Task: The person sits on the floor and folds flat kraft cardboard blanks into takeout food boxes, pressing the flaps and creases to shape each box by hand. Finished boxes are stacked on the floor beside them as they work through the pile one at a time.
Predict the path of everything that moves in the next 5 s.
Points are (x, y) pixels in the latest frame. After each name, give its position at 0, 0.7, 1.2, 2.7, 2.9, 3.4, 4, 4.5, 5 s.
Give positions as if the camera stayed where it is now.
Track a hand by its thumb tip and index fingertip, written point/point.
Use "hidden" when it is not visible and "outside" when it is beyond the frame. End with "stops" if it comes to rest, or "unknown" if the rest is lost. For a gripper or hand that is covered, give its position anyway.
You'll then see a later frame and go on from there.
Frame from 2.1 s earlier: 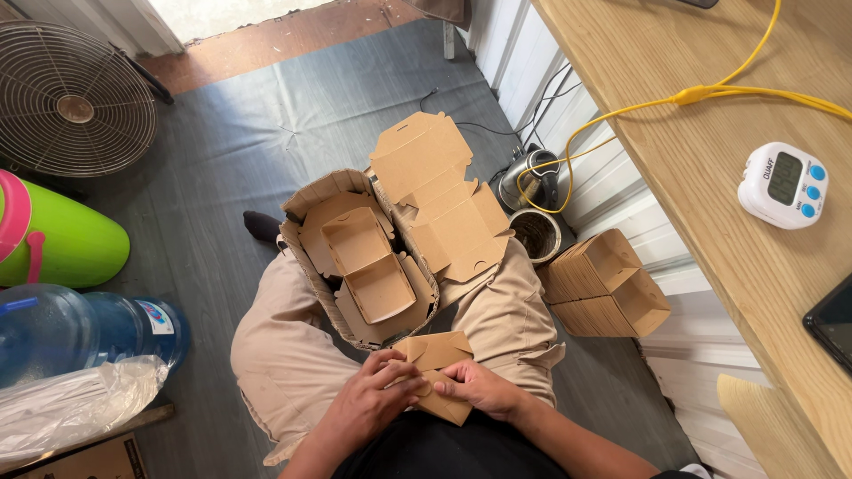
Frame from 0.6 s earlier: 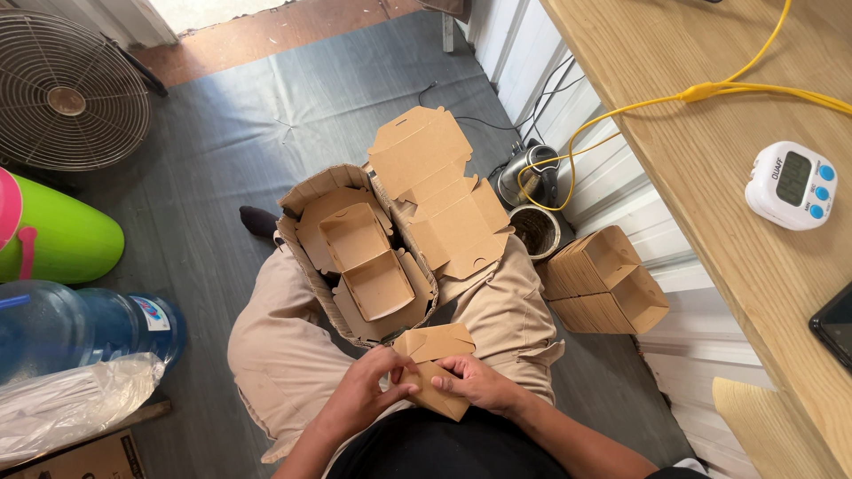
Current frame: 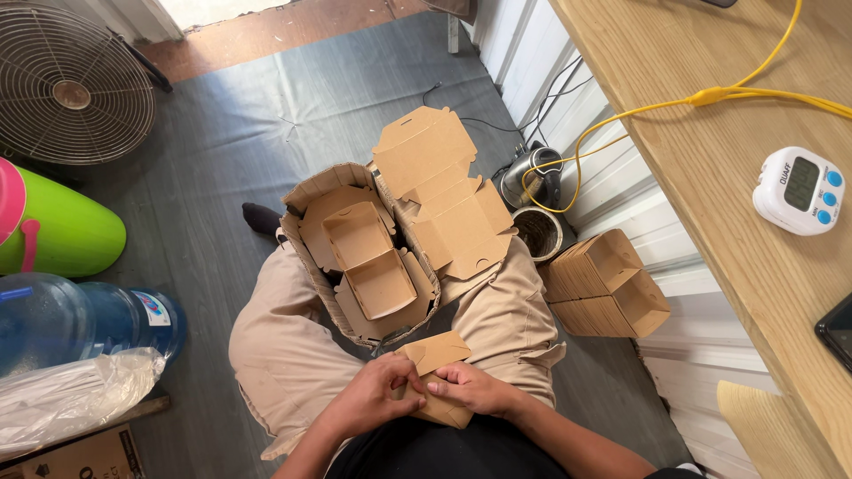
kraft clamshell takeout box: (437, 375) (435, 375) (434, 373) (437, 357) (440, 347) (437, 353) (440, 347) (465, 351) (458, 365)
left hand: (423, 404)/(414, 392) (424, 401)/(413, 390) (419, 400)/(408, 389) (433, 384)/(406, 336) (449, 410)/(402, 329) (416, 423)/(397, 317) (409, 384)/(381, 310) (392, 371)/(386, 316) (416, 392)/(411, 369)
right hand: (425, 385)/(412, 394) (424, 387)/(414, 397) (420, 386)/(415, 398) (432, 366)/(416, 361) (443, 346)/(417, 334) (432, 353)/(420, 320) (451, 338)/(444, 316) (430, 402)/(422, 380) (425, 398)/(422, 396)

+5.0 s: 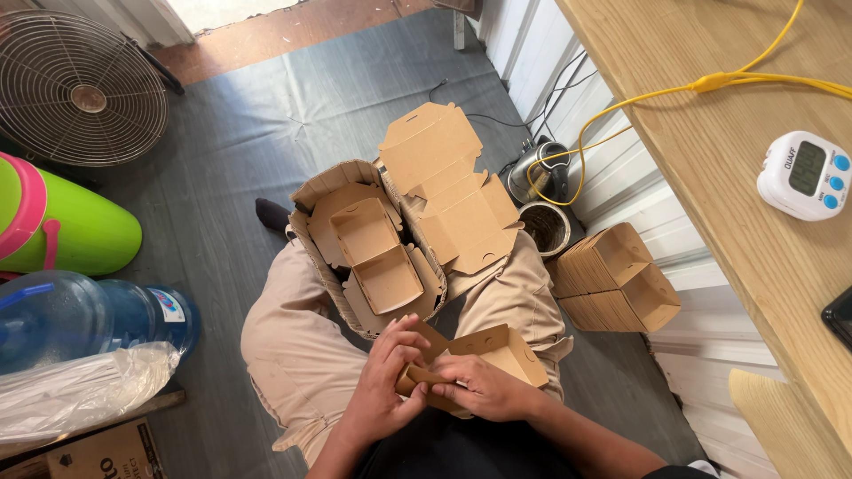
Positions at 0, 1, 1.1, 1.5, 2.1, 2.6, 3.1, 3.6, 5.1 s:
kraft clamshell takeout box: (466, 359) (464, 365) (464, 364) (464, 367) (461, 366) (464, 364) (466, 365) (468, 365) (443, 310)
left hand: (424, 386)/(419, 363) (422, 377)/(411, 349) (422, 376)/(411, 340) (423, 383)/(416, 352) (423, 383)/(407, 358) (434, 389)/(415, 363) (437, 383)/(417, 363) (435, 392)/(418, 365) (419, 343)/(405, 348)
right hand: (433, 392)/(430, 390) (438, 387)/(440, 387) (439, 385)/(438, 384) (441, 388)/(442, 388) (442, 390)/(435, 387) (438, 387)/(444, 390) (437, 386)/(446, 383) (438, 393)/(443, 385) (444, 346)/(435, 333)

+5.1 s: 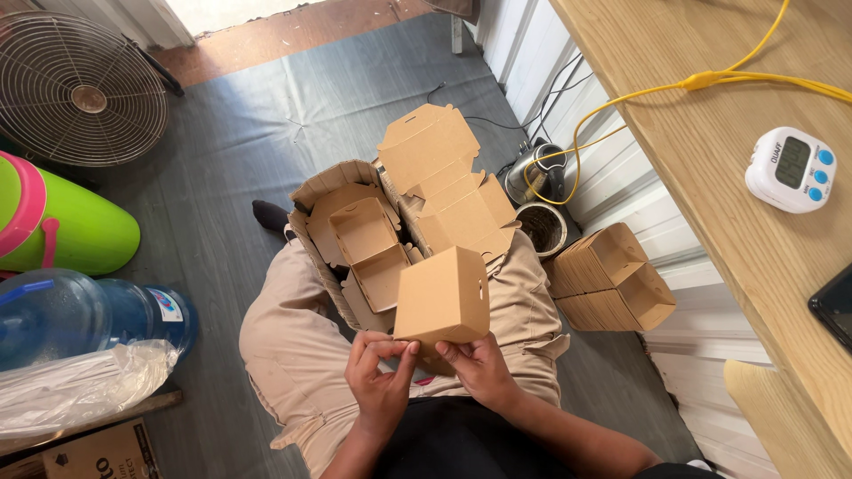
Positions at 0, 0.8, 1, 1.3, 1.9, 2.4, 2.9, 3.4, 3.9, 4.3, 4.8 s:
kraft clamshell takeout box: (441, 309) (436, 328) (437, 339) (438, 341) (440, 356) (433, 303) (396, 331) (373, 255) (371, 261) stops
left hand: (417, 342)/(403, 347) (426, 367)/(381, 304) (422, 369)/(402, 295) (437, 362)/(411, 303) (392, 325)/(406, 299) (409, 334)/(402, 324) (351, 297)/(355, 292) (415, 315)/(400, 286) (384, 318)/(391, 307) (373, 318)/(380, 307) (414, 320)/(400, 293)
right hand: (442, 345)/(433, 332) (445, 356)/(437, 350) (446, 362)/(434, 348) (454, 357)/(437, 345) (443, 353)/(427, 336) (437, 309)/(420, 284) (436, 310)/(436, 254) (400, 280)/(404, 246) (395, 293)/(398, 263) (406, 296)/(398, 272) (400, 303)/(403, 275)

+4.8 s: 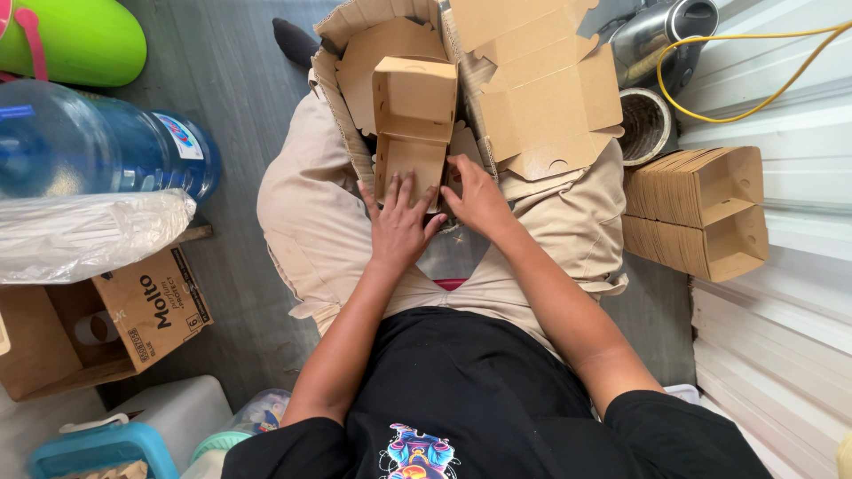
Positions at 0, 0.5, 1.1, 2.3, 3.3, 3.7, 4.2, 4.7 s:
kraft clamshell takeout box: (413, 133) (421, 132) (429, 124) (448, 122) (454, 129) (440, 125) (425, 123) (411, 123)
left hand: (449, 209)/(439, 175) (461, 207)/(447, 162) (474, 197)/(439, 158) (486, 196)/(456, 160) (494, 209)/(469, 169) (483, 197)/(464, 171) (455, 196)/(436, 178) (435, 190)/(425, 180)
right hand: (438, 186)/(446, 154) (444, 173)/(453, 142) (433, 151)/(428, 92) (439, 142)/(450, 74) (433, 147)/(445, 20) (420, 132)/(432, 19) (538, 163)/(566, 119) (608, 179)/(615, 188)

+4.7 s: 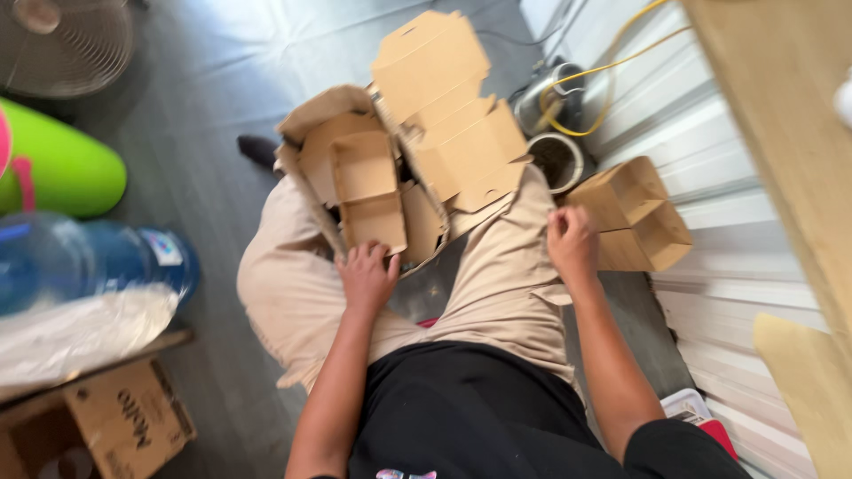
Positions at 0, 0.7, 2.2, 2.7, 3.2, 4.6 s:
flat kraft cardboard blank: (449, 113) (449, 113) (449, 113) (449, 113) (441, 105) (451, 134)
left hand: (401, 247)/(390, 241) (399, 249)/(388, 240) (416, 239)/(407, 221) (409, 238)/(399, 220) (412, 237)/(402, 220) (393, 217)/(389, 201)
right hand: (546, 208)/(554, 214) (533, 250)/(524, 237) (521, 228)/(521, 222) (528, 199)/(535, 197) (496, 131)/(511, 122) (510, 195)/(520, 200)

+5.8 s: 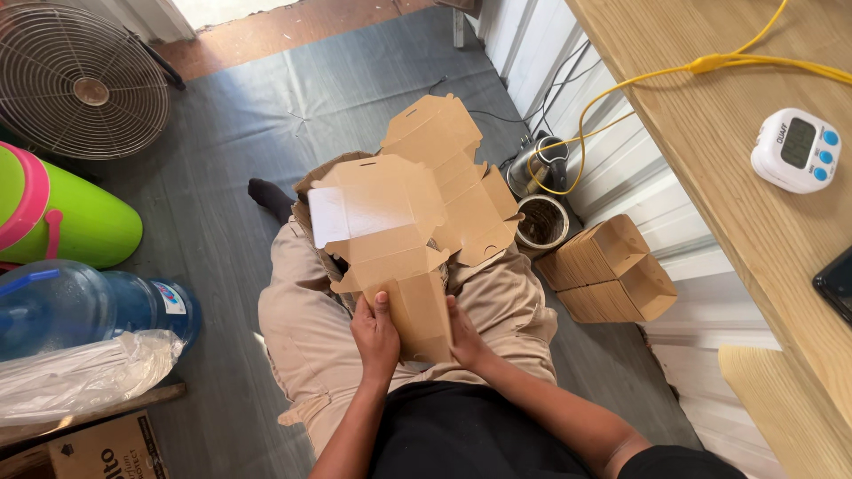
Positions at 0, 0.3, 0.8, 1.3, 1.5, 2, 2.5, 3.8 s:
flat kraft cardboard blank: (386, 246) (399, 239) (431, 243) (450, 264) (452, 258) (468, 249) (484, 255) (467, 253)
left hand: (380, 293)/(387, 290) (397, 309)/(411, 288) (371, 332)/(380, 304) (414, 362)/(412, 328) (409, 353)/(405, 329) (417, 333)/(405, 320) (409, 330)/(397, 333) (402, 323)/(372, 301)
right hand: (438, 323)/(432, 291) (449, 301)/(436, 307) (434, 303)/(433, 320) (430, 311)/(420, 298) (425, 317)/(414, 309) (443, 314)/(427, 312) stops

